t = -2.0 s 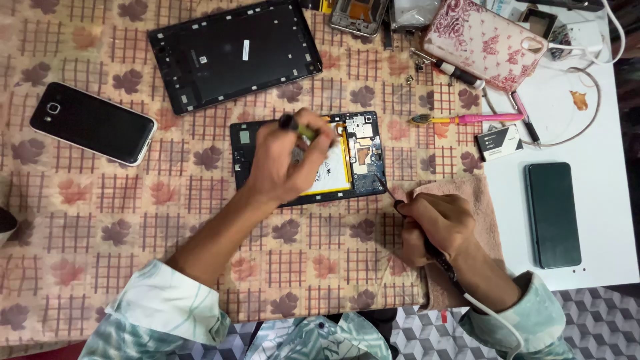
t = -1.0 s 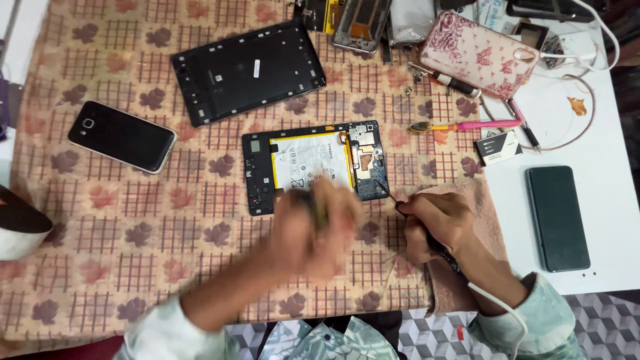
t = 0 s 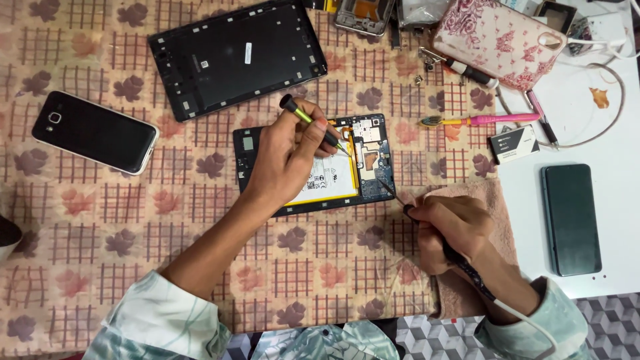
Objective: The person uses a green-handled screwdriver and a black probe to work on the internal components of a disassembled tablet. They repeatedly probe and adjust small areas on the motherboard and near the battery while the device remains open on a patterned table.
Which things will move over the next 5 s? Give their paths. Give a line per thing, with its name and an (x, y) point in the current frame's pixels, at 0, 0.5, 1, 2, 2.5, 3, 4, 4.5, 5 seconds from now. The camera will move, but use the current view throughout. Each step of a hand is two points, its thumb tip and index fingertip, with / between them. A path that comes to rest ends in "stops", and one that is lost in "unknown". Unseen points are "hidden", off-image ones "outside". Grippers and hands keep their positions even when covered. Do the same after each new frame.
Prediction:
black corded probe (soldering iron): (445, 247) (444, 247) (443, 247) (439, 247) (437, 246) (436, 244) (434, 243) (434, 245) (466, 217)
right hand: (429, 221)/(421, 214) (429, 219)/(420, 214) (428, 223)/(417, 212) (425, 219)/(418, 213) (427, 220)/(416, 210) (426, 221)/(415, 212) (422, 217)/(412, 204) (423, 219)/(414, 207) (429, 189)/(440, 207)

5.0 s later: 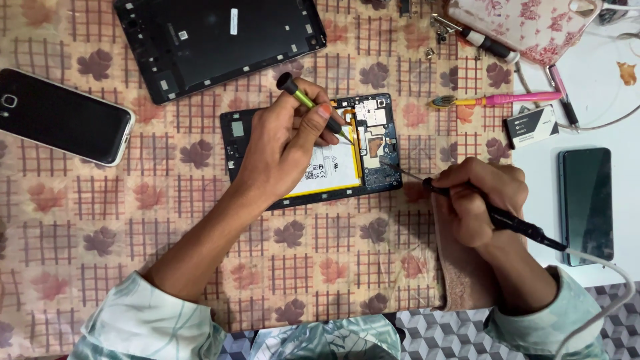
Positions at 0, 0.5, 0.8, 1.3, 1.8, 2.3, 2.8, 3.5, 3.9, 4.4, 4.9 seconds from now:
black corded probe (soldering iron): (487, 212) (483, 218) (478, 217) (471, 214) (472, 208) (480, 212) (492, 192) (506, 214) (481, 203) (485, 214) (480, 220)
right hand: (445, 179)/(458, 199) (456, 197)/(444, 189) (454, 191)/(443, 189) (436, 182)/(435, 180) (406, 199)/(424, 183) (469, 209)/(441, 184) (473, 168)/(458, 159) (508, 194)/(477, 189) (445, 191)/(447, 190) (474, 188)/(447, 189) (444, 184)/(467, 204)

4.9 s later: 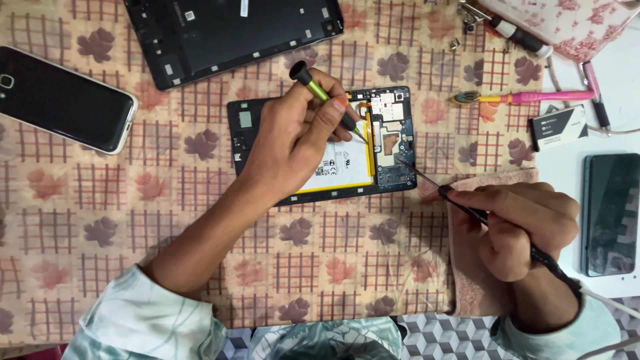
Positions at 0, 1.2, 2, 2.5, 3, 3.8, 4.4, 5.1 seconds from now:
right hand: (464, 186)/(488, 211) (466, 193)/(465, 189) (470, 195)/(463, 185) (463, 183)/(470, 203) (468, 183)/(469, 200) (473, 185)/(469, 197) (470, 187)/(470, 196) (461, 183)/(482, 206)

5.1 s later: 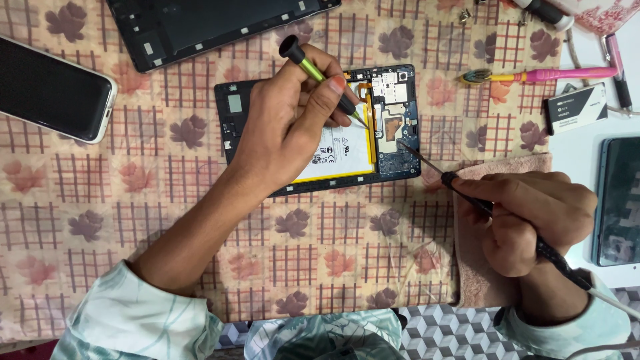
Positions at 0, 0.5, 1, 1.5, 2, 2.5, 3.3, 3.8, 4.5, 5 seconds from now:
black corded probe (soldering iron): (506, 222) (505, 222) (503, 225) (497, 225) (496, 225) (495, 226) stops
right hand: (466, 172)/(490, 198) (473, 176)/(494, 207) (469, 180)/(490, 209) (464, 180)/(472, 197) (462, 181)/(472, 196) (465, 182)/(461, 190) (464, 187)/(467, 200) (470, 192)/(464, 197) (466, 185)/(467, 202) (472, 187)/(463, 188)

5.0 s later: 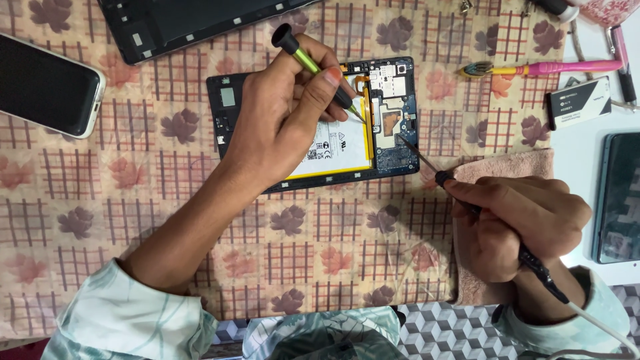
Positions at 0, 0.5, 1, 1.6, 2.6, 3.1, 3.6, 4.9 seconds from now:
black corded probe (soldering iron): (496, 228) (496, 229) (489, 233) (490, 230) (486, 233) stops
right hand: (473, 184)/(465, 185) (472, 190)/(466, 192) (476, 212)/(459, 189) (466, 193)/(457, 187) (482, 211)/(454, 186) (483, 212)/(451, 184) (474, 204)/(452, 187) (480, 210)/(450, 186)

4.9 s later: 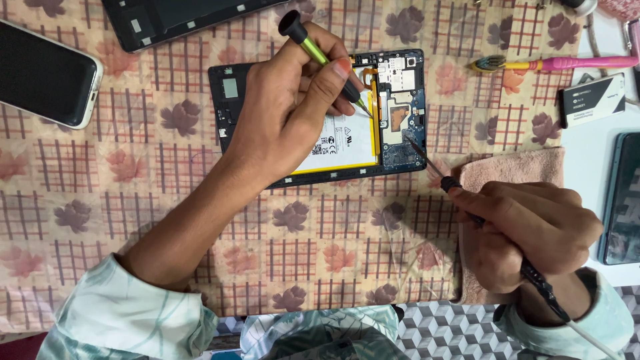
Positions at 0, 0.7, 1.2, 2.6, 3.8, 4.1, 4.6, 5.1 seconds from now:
right hand: (497, 210)/(464, 183) (491, 209)/(458, 185) (487, 209)/(459, 188) (485, 196)/(462, 185) (492, 208)/(459, 184) (489, 206)/(459, 184) (490, 201)/(461, 185) (488, 209)/(456, 186)

